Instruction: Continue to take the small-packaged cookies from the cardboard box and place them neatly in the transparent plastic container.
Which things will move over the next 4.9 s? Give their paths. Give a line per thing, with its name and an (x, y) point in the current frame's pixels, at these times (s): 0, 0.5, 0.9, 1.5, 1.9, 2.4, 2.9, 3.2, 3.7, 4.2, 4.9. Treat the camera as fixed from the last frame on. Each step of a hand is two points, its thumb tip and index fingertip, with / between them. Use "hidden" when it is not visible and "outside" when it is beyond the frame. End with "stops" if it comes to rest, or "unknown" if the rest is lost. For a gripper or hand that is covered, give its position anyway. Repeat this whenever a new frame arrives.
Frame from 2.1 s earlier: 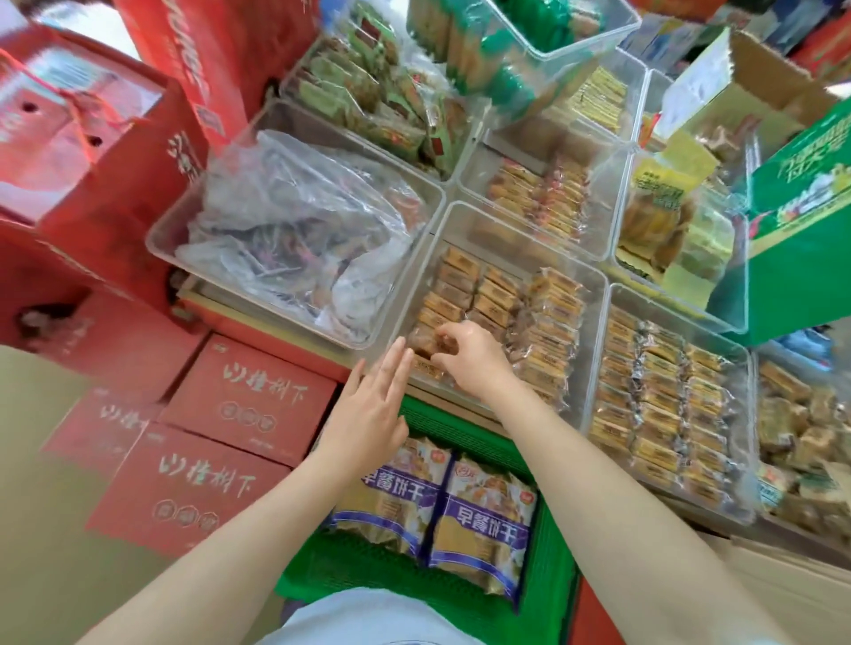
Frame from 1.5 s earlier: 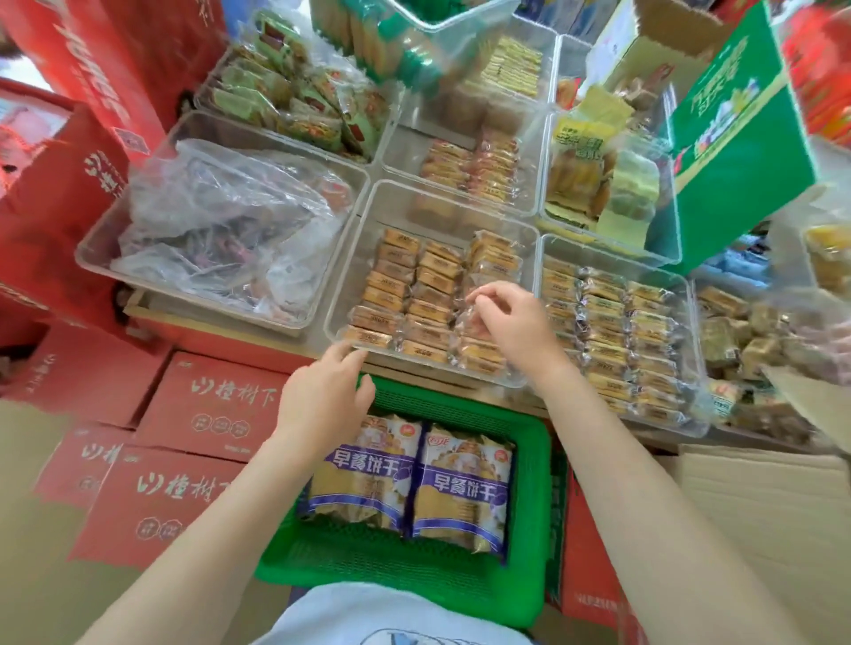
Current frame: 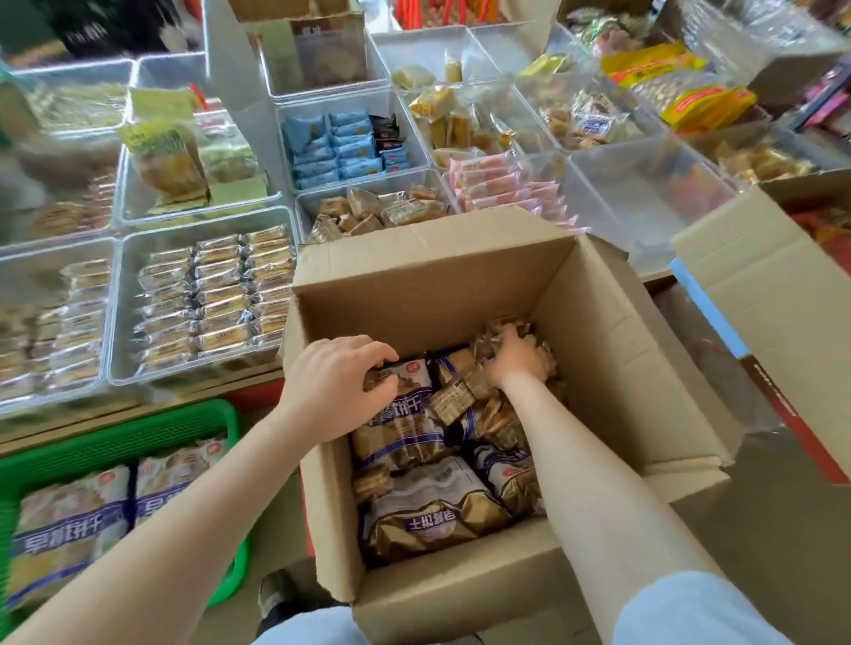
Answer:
small brown wrapped cookie pack: (495, 346) (216, 340) outside outside outside outside outside outside outside outside hidden
small brown wrapped cookie pack: hidden hidden hidden hidden hidden hidden hidden hidden (400, 345) outside outside
large open cardboard box: (489, 419) (521, 373) (521, 373) (521, 373) (521, 373) (521, 373) (521, 373) (476, 405) (496, 382) stops
left hand: (400, 365)/(400, 345) (265, 382)/(215, 284) outside outside outside outside (382, 494)/(396, 453) (392, 480)/(395, 470) (359, 454)/(340, 380) outside outside
right hand: (496, 359)/(506, 326) (254, 321)/(256, 312) outside outside outside (42, 347)/(36, 350) (471, 390)/(477, 394) (517, 459)/(530, 435) (393, 349)/(393, 334) outside outside

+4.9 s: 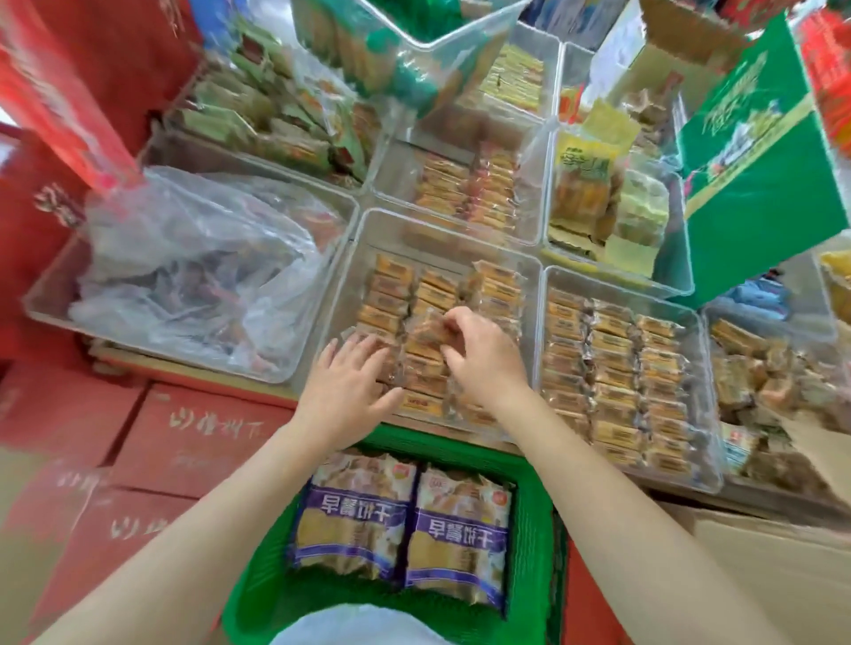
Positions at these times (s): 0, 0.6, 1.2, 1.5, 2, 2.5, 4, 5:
small brown wrapped cookie pack: (433, 331) (426, 350) hidden hidden hidden hidden hidden hidden
small golden wrapped cookie pack: hidden hidden hidden hidden hidden outside (422, 341) hidden
large open cardboard box: (785, 559) (785, 559) (785, 559) (756, 600) (780, 613) (803, 612) stops
left hand: (404, 387)/(387, 349) (401, 377)/(390, 338) outside outside outside outside (396, 366)/(387, 337) outside
right hand: (445, 345)/(446, 322) (441, 359)/(431, 343) outside outside outside outside (432, 332)/(435, 338) outside

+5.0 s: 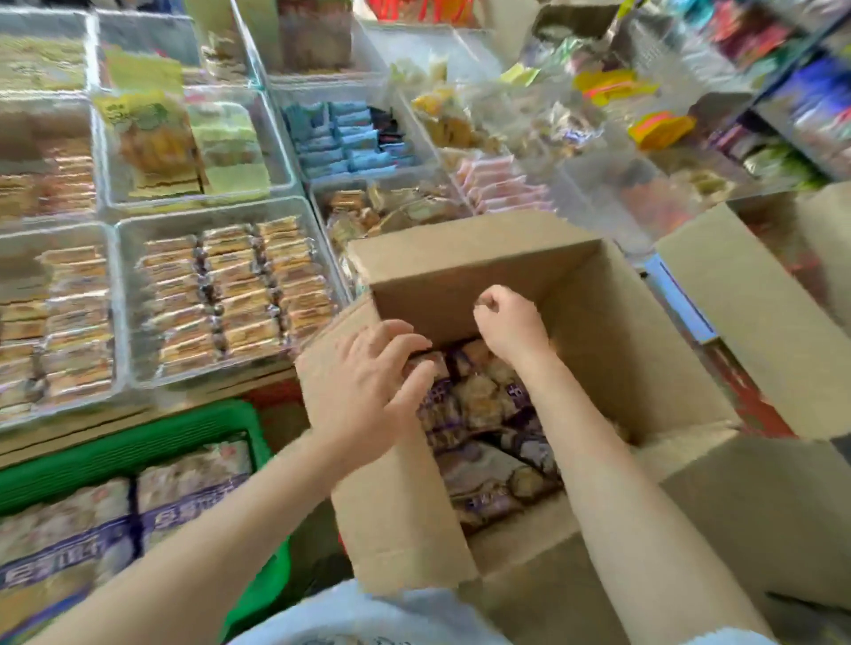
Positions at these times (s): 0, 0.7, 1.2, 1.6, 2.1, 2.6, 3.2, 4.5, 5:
small golden wrapped cookie pack: hidden hidden (473, 345) (468, 349) (396, 308) outside outside outside hidden
large open cardboard box: (525, 399) (516, 402) (526, 403) (531, 402) (518, 354) (518, 354) (518, 354) (518, 354) (509, 400)
left hand: (429, 359)/(430, 347) (446, 359)/(443, 357) (427, 377)/(432, 384) (428, 374)/(434, 384) (371, 305)/(385, 292) outside/(1, 370) outside (158, 401)/(173, 402) (473, 362)/(464, 341)
right hand: (484, 303)/(476, 302) (485, 325)/(483, 344) (459, 354)/(485, 332) (448, 350)/(485, 339) (384, 321)/(409, 264) outside outside (202, 319)/(180, 336) (490, 359)/(488, 368)

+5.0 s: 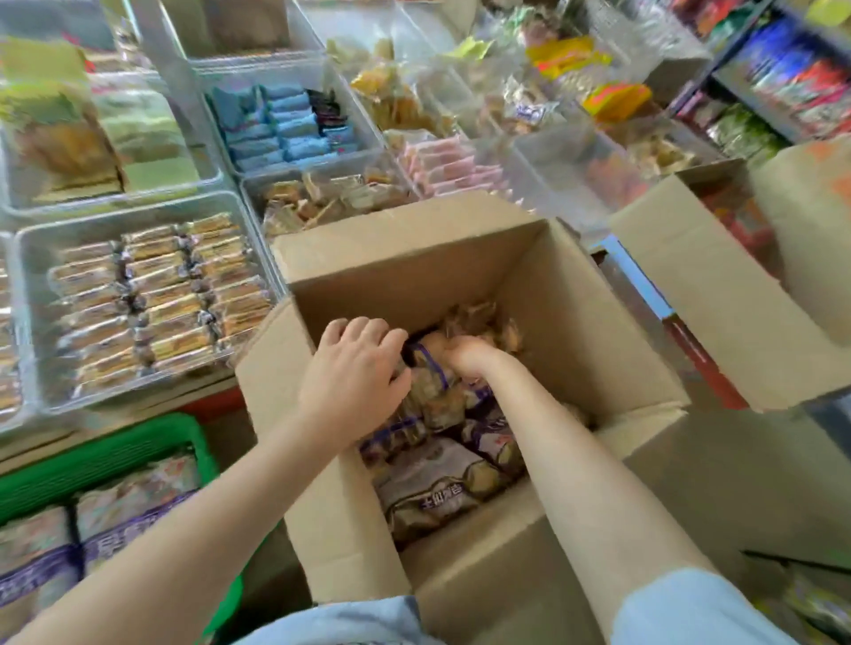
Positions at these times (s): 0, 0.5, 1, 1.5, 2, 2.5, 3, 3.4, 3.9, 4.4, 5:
small golden wrapped cookie pack: hidden (430, 390) (155, 315) outside outside outside outside hidden hidden hidden hidden
small golden wrapped cookie pack: hidden hidden hidden hidden hidden hidden hidden hidden hidden (420, 327) (426, 297)
large open cardboard box: (465, 392) (481, 391) (318, 327) (318, 327) (318, 327) (318, 327) (318, 327) (480, 394) (507, 384) (502, 381) (505, 389)
left hand: (408, 360)/(402, 338) (401, 348)/(394, 331) (248, 382)/(179, 266) outside outside outside (155, 360)/(174, 344) (396, 311)/(383, 242) (392, 314)/(379, 242) stops
right hand: (440, 352)/(442, 360) (410, 380)/(418, 382) (238, 332)/(213, 261) outside outside outside (261, 264)/(245, 265) (481, 297)/(487, 302) (473, 283)/(478, 297) (426, 304)/(435, 314) (433, 269)/(436, 283)

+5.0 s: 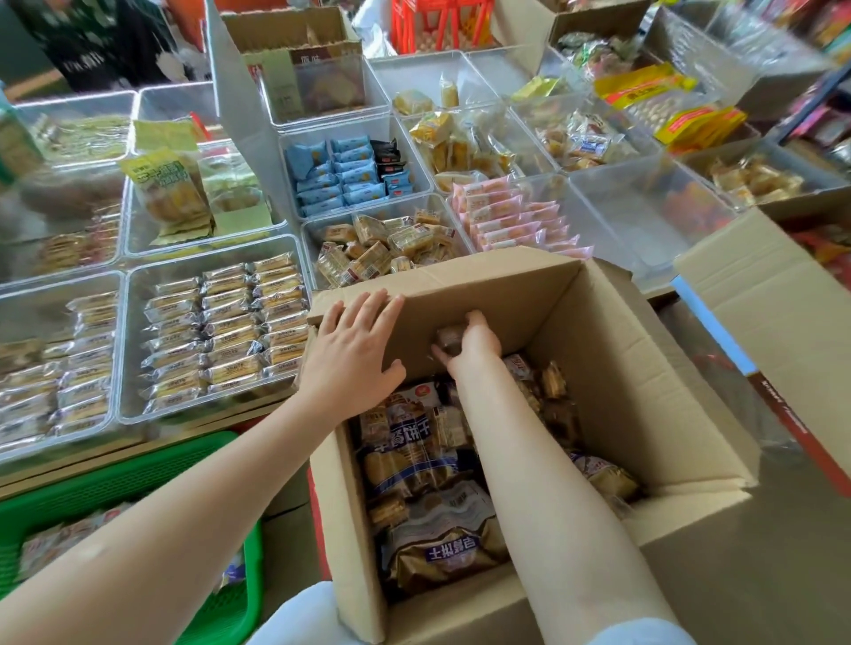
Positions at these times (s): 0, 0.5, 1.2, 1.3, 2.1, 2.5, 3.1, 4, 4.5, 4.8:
small golden wrapped cookie pack: (452, 339) (326, 332) outside outside outside hidden hidden hidden hidden hidden
small golden wrapped cookie pack: hidden hidden hidden hidden hidden hidden hidden (366, 332) outside outside
large open cardboard box: (519, 446) outside outside outside outside outside (427, 450) (451, 450) (316, 369) (316, 369)
left hand: (404, 355)/(399, 290) (299, 325)/(308, 316) outside outside outside outside (364, 392)/(338, 326) (341, 417)/(305, 320) outside outside
right hand: (460, 312)/(463, 325) (343, 314)/(340, 307) outside outside outside outside (460, 355)/(455, 359) (379, 318)/(332, 316) outside outside

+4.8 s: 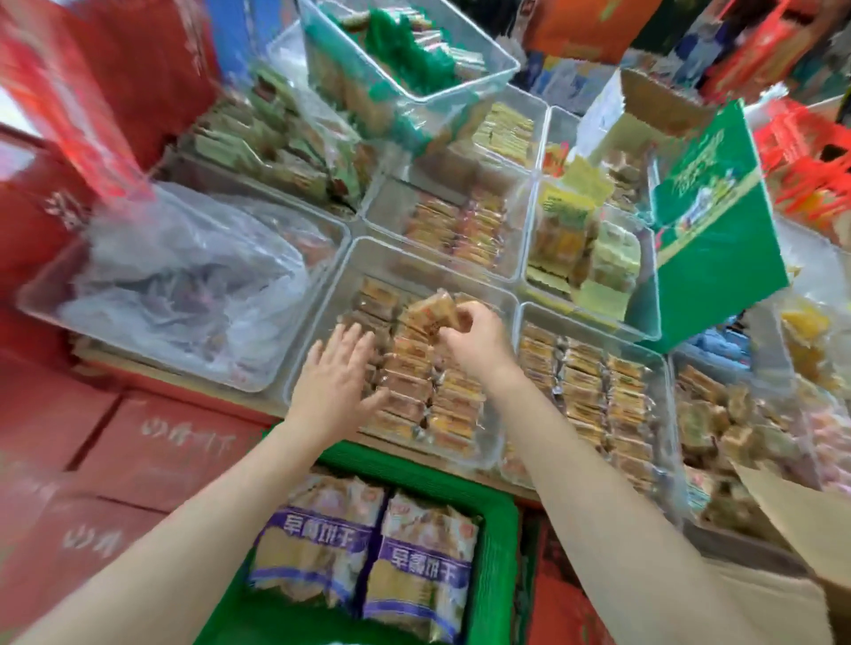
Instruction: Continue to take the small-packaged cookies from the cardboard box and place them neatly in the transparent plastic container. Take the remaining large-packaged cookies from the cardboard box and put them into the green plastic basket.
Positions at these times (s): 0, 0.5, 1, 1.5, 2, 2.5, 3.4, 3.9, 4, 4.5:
small golden wrapped cookie pack: (433, 314) (412, 333) stops
large purple and gold biscuit bag: outside outside outside outside outside outside outside outside outside (346, 620)
large open cardboard box: (791, 585) (791, 585) (791, 585) (791, 585) outside outside outside stops
left hand: (392, 386)/(368, 325) (383, 354)/(376, 319) (384, 393)/(384, 373) outside outside outside outside outside/(640, 605) outside/(567, 625) (334, 529)/(327, 505)
right hand: (442, 329)/(445, 318) (407, 352)/(422, 322) (415, 398)/(410, 398) outside outside outside outside outside outside (388, 559)/(390, 529)

